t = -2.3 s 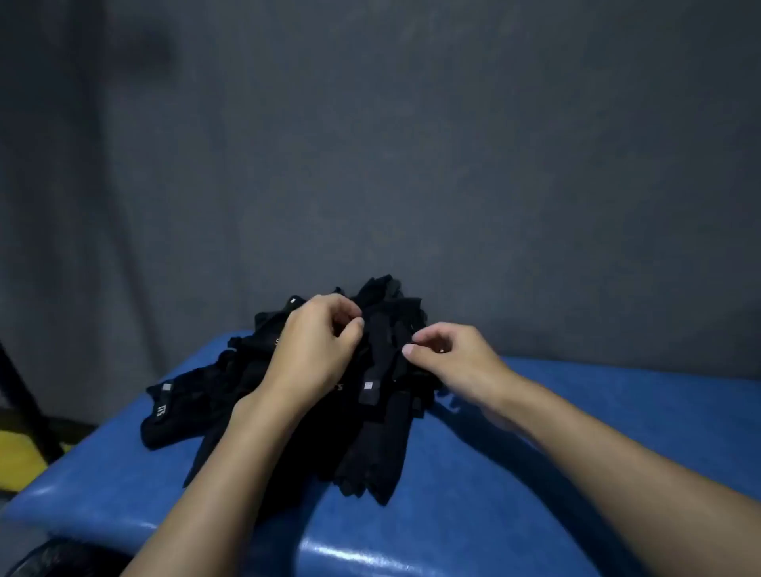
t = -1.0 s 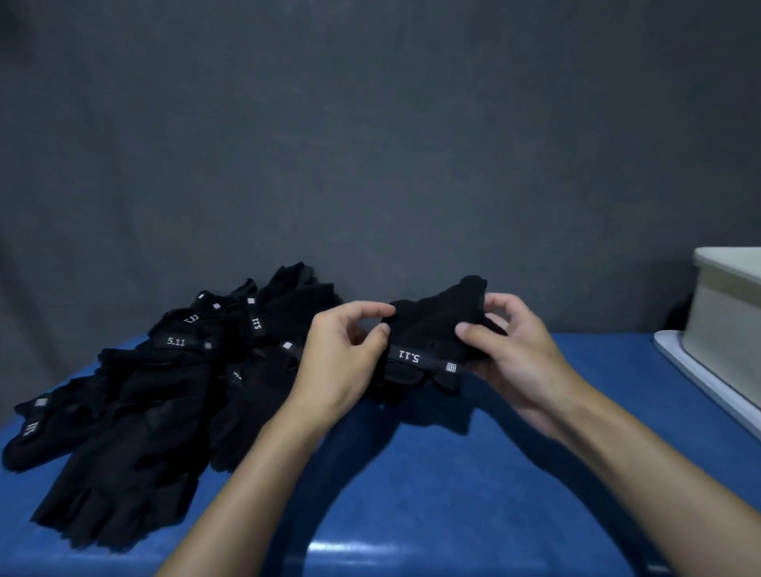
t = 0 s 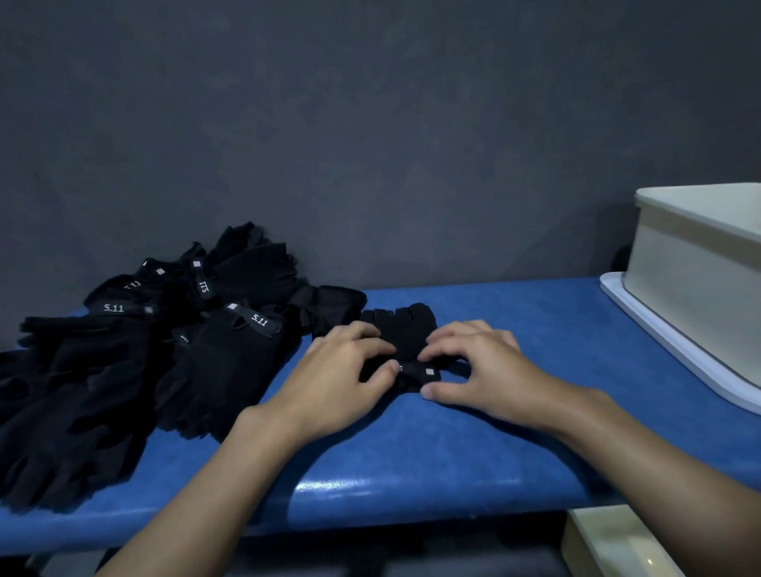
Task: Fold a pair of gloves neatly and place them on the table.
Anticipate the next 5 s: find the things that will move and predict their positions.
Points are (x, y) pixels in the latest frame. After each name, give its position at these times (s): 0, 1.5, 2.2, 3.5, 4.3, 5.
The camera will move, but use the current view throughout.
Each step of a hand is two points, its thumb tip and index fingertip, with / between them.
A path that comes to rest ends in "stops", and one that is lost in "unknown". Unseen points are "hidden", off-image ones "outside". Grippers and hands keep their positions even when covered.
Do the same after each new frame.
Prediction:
black fingerless glove: (402, 345) (423, 334) (421, 368) (442, 351) (460, 381) (460, 381)
black fingerless glove: (329, 307) (329, 307) (329, 307) (337, 308) (407, 298) (415, 318)
left hand: (399, 362)/(398, 342) (378, 309)/(384, 306) (404, 351)/(403, 335) (361, 336)/(348, 332) (402, 277)/(407, 247) (419, 266)/(424, 234)
right hand: (416, 383)/(414, 356) (441, 316)/(459, 285) (430, 339)/(431, 318) (456, 375)/(447, 337) (428, 297)/(427, 264) (453, 305)/(455, 270)

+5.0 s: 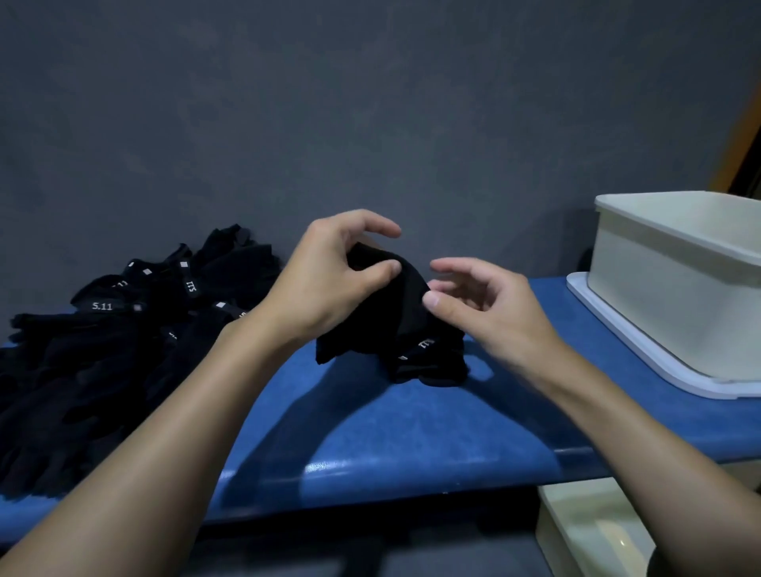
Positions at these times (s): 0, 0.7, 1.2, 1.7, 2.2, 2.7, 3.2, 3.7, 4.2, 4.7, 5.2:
black fingerless glove: (440, 371) (440, 371) (440, 371) (440, 371) (440, 371) (440, 371) (440, 371) (440, 371) (426, 349) (427, 352) (432, 341)
black fingerless glove: (390, 309) (422, 312) (432, 303) (419, 323) (424, 333) (426, 333) (420, 330) (423, 327) (426, 328) (424, 332) (431, 336)
left hand: (395, 264)/(399, 235) (397, 282)/(390, 234) (385, 293)/(380, 262) (394, 322)/(394, 310) (413, 333)/(415, 305) (415, 337)/(406, 303) (384, 313)/(392, 313) (374, 311)/(383, 303) (404, 335)/(418, 331) (402, 381)/(416, 337) (406, 351)/(408, 324)
right hand: (426, 300)/(428, 268) (445, 295)/(461, 266) (455, 298)/(453, 287) (430, 320)/(436, 304) (440, 326)/(444, 318) (439, 330)/(446, 320) (423, 355)/(418, 329) (429, 343)/(426, 333) (428, 380)/(410, 346) (450, 377)/(427, 334) (458, 329)/(444, 324)

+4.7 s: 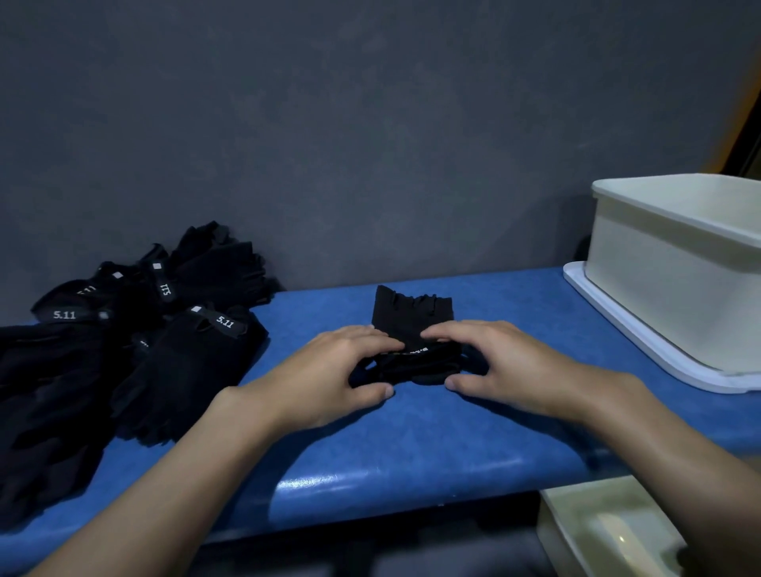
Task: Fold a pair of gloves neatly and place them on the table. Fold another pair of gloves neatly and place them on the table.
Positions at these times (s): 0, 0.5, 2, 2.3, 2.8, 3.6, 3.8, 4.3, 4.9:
black fingerless glove: (416, 357) (421, 344) (413, 342) (429, 324) (489, 287) (505, 274) stops
black fingerless glove: (414, 333) (420, 338) (412, 337) (427, 321) (487, 285) (504, 271) stops
black fingerless glove: (188, 372) (188, 372) (188, 372) (188, 372) (188, 372) (188, 372) (188, 372) (188, 372) (237, 370)
left hand: (393, 385)/(406, 337) (395, 353)/(397, 324) (395, 364)/(400, 318) (411, 347)/(411, 305) (483, 293)/(469, 280) (501, 277)/(485, 264) (501, 277)/(474, 257) (359, 283)/(358, 278) (193, 331)/(194, 308)
right hand: (443, 379)/(418, 333) (451, 328)/(436, 322) (432, 321)/(445, 297) (448, 334)/(451, 312) (512, 292)/(512, 278) (517, 281)/(527, 264) (521, 275)/(538, 253) (403, 287)/(406, 277) (230, 334)/(230, 311)

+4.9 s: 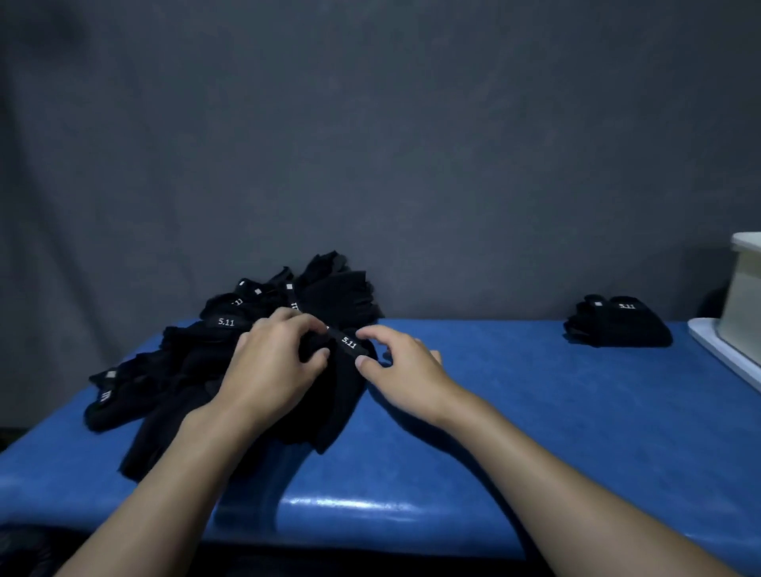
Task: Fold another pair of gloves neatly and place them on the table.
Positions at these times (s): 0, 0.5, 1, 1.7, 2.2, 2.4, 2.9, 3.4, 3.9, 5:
black fingerless glove: (327, 387) (366, 367) (428, 363) (480, 347) (477, 358) (486, 386) (482, 386) (490, 388) (494, 410) (494, 410)
left hand: (329, 349)/(329, 328) (350, 332)/(341, 300) (423, 316)/(435, 308) (477, 302)/(482, 292) (451, 346)/(463, 342) (443, 346)/(448, 346) (478, 401)/(461, 362) (490, 411)/(471, 361) (404, 331)/(395, 314) (339, 308)/(323, 274)
right hand: (357, 355)/(355, 334) (389, 325)/(383, 323) (473, 333)/(479, 307) (517, 316)/(514, 293) (510, 367)/(510, 346) (507, 391)/(509, 379) (499, 409)/(501, 353) (517, 410)/(515, 352) (452, 347)/(450, 328) (361, 263)/(354, 263)

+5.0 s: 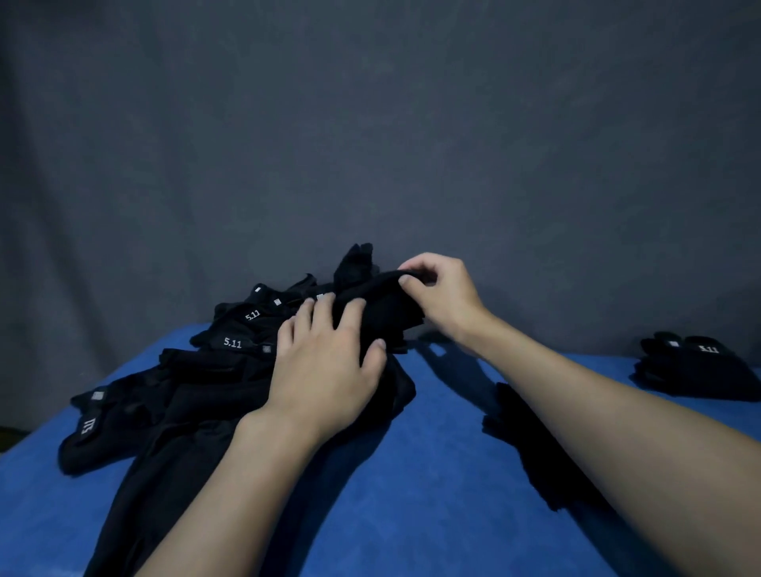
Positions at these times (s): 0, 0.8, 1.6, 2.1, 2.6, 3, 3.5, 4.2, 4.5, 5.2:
black fingerless glove: (378, 305) (514, 354) (556, 360) (587, 393) (572, 423) (575, 431) (578, 429) (572, 431) (573, 428) (582, 436)
left hand: (380, 333)/(361, 289) (492, 302)/(507, 289) (516, 309)/(521, 297) (540, 364)/(558, 336) (526, 394)/(533, 378) (553, 433)/(545, 410) (574, 450)/(540, 399) (522, 410)/(526, 393) (498, 431)/(515, 412) (533, 406)/(533, 371)
right hand: (402, 277)/(395, 277) (564, 307)/(568, 281) (578, 367)/(608, 341) (596, 392)/(595, 338) (591, 411)/(584, 381) (599, 437)/(593, 407) (602, 437)/(603, 432) (604, 459)/(588, 414) (608, 472)/(600, 454) (601, 470)/(634, 476)

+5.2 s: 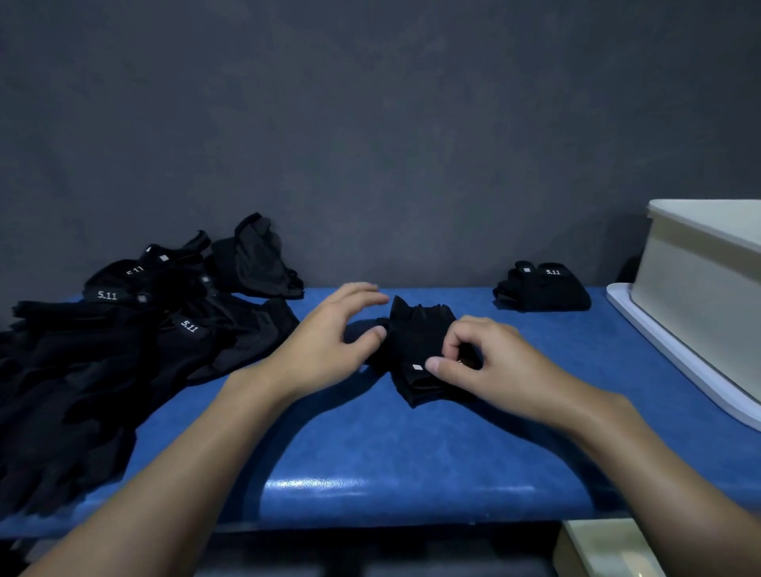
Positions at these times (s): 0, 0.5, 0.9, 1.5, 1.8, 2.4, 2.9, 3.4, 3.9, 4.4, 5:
black fingerless glove: (426, 390) (426, 390) (426, 390) (426, 381) (423, 370) (436, 373) (439, 371) (441, 364) (451, 356) (443, 351) (470, 342)
black fingerless glove: (420, 343) (421, 345) (418, 345) (419, 345) (420, 345) (432, 348) (436, 349) (436, 358) (447, 350) (440, 346) (463, 338)
left hand: (385, 325)/(391, 297) (399, 350)/(396, 321) (366, 352)/(382, 333) (386, 360)/(387, 351) (396, 355)/(406, 322) (413, 351)/(425, 334) (418, 390)/(437, 354) (434, 402)/(434, 339) (417, 345)/(400, 364) (419, 350)/(411, 325) (442, 353)/(442, 328)
right hand: (423, 364)/(451, 366) (425, 378)/(419, 354) (432, 370)/(428, 366) (413, 408)/(404, 360) (414, 399)/(403, 372) (456, 396)/(436, 372) (456, 405)/(433, 365) (465, 358)/(458, 360) (470, 346)/(467, 302) (462, 325)/(469, 313) (485, 355)/(485, 317)

